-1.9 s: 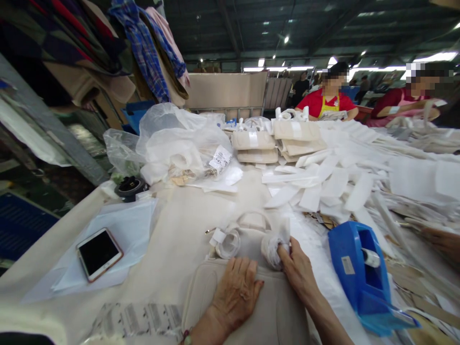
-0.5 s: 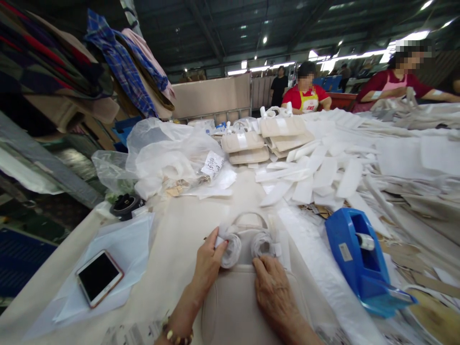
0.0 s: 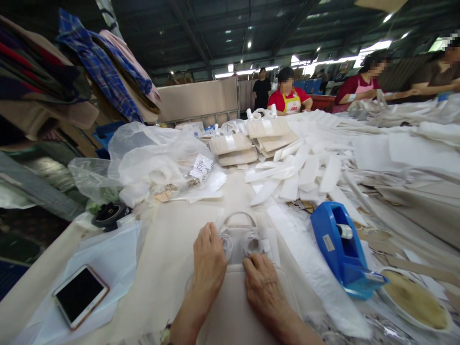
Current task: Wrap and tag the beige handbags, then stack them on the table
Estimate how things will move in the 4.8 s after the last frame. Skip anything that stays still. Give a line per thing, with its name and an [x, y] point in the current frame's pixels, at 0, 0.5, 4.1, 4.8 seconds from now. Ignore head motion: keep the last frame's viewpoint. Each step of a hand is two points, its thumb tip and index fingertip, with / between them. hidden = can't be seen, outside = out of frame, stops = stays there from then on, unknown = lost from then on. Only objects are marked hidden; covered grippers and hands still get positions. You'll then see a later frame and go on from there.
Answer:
beige handbag: [236, 286] [237, 272] [242, 261] [244, 263]
left hand: [219, 241]/[220, 226] [243, 222]/[245, 227] stops
right hand: [253, 271]/[244, 273] [256, 276]/[246, 272] [286, 264]/[284, 247] [293, 269]/[279, 254]

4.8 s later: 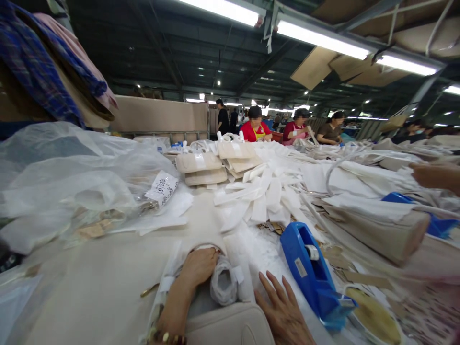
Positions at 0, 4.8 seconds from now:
beige handbag: [212, 318] [210, 289]
right hand: [270, 310]/[255, 293] [209, 262]/[206, 246]

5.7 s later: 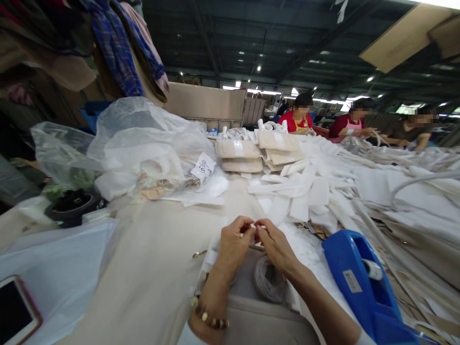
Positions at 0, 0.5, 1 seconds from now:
beige handbag: [248, 307] [241, 306] [231, 305]
white foam wrapping strip: [276, 211] [276, 211] [261, 193]

